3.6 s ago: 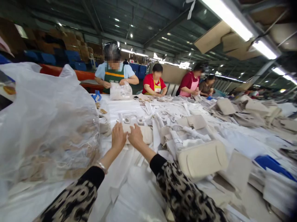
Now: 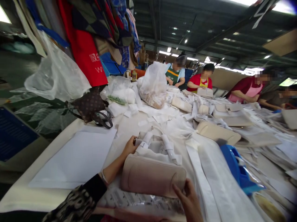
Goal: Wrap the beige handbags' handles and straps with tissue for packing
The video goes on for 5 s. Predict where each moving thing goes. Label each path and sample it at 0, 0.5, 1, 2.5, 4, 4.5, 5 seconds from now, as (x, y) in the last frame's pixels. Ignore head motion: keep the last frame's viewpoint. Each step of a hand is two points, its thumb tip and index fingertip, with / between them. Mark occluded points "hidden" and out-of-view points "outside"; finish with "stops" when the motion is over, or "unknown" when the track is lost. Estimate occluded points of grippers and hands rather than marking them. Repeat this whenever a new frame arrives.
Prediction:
beige handbag with wrapped straps: (153, 173) (155, 169) (152, 163) (151, 169) (140, 171) (143, 168) (141, 170)
left hand: (143, 146)/(139, 140) (137, 140)/(140, 136) (137, 142)/(140, 139) (144, 138)/(146, 136) (138, 144)/(136, 146) (139, 144)/(137, 145) (135, 144)/(137, 144)
right hand: (177, 184)/(181, 177) (180, 143)/(177, 139) (170, 145)/(169, 143) (156, 143)/(149, 140) (141, 158)/(134, 156) (141, 158)/(136, 155) (140, 159)/(137, 154)

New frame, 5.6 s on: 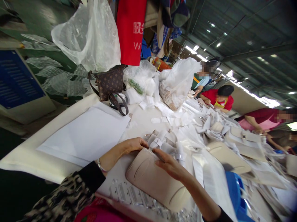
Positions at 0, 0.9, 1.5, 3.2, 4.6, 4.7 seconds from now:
beige handbag with wrapped straps: (158, 176) (155, 176) (152, 178) (183, 182) (160, 177) (161, 177)
left hand: (149, 153)/(152, 153) (146, 150)/(146, 150) (145, 173)/(146, 166) unknown
right hand: (157, 163)/(151, 150) (155, 164)/(160, 156) (155, 170)/(156, 161) (189, 195)/(193, 184) (179, 166)/(180, 157) (178, 163)/(180, 155)

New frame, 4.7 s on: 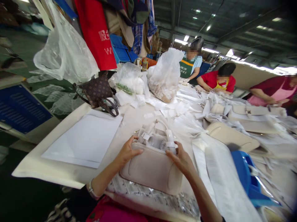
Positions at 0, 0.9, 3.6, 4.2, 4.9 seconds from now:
beige handbag with wrapped straps: (152, 165) (148, 166) (156, 156) (152, 167) hidden
narrow white tissue strip: hidden hidden hidden (200, 153) (182, 156)
left hand: (143, 151)/(140, 141) (142, 153)/(139, 143) (155, 158)/(164, 153) (154, 163)/(165, 155) unknown
right hand: (168, 149)/(173, 143) (153, 138)/(154, 136) unknown

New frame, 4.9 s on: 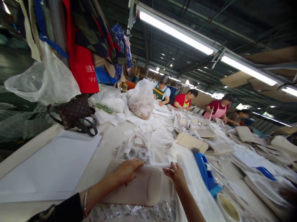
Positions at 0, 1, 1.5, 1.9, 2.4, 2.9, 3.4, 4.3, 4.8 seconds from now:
beige handbag with wrapped straps: hidden (133, 182) (134, 183) (133, 181) (132, 181) (133, 180) (135, 178) (134, 173) (135, 174)
narrow white tissue strip: (158, 165) (151, 167) hidden hidden hidden hidden hidden hidden hidden
right hand: (170, 161)/(171, 165) (154, 169)/(151, 166) (151, 170)/(149, 170) (156, 162)/(153, 173) (151, 169)/(151, 167) (142, 170)/(138, 170) (150, 165)/(146, 164) (165, 147)/(163, 144) (171, 133)/(171, 135)

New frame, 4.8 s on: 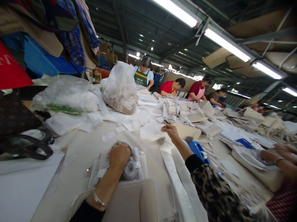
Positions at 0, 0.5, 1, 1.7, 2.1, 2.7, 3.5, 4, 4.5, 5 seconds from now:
beige handbag with wrapped straps: (122, 199) (122, 198) (120, 202) (119, 207) (118, 209) (118, 206) (124, 184) (129, 186) (120, 202) (119, 208)
thin white tissue sheet: (152, 130) (155, 131) (154, 132) (154, 132) (154, 132) (154, 132) (153, 136) (155, 121) (156, 125) (156, 125)
translucent white tissue strip: hidden (175, 179) (178, 184) (182, 181) (182, 156) (180, 151) hidden hidden hidden hidden
right hand: (162, 128)/(163, 130) (171, 124)/(172, 125) (170, 161)/(172, 160) (188, 166)/(186, 166) (198, 168)/(194, 169) (197, 162)/(193, 161) (158, 137)/(155, 134) (164, 126)/(161, 123) (182, 165)/(181, 162) (188, 163)/(186, 163)

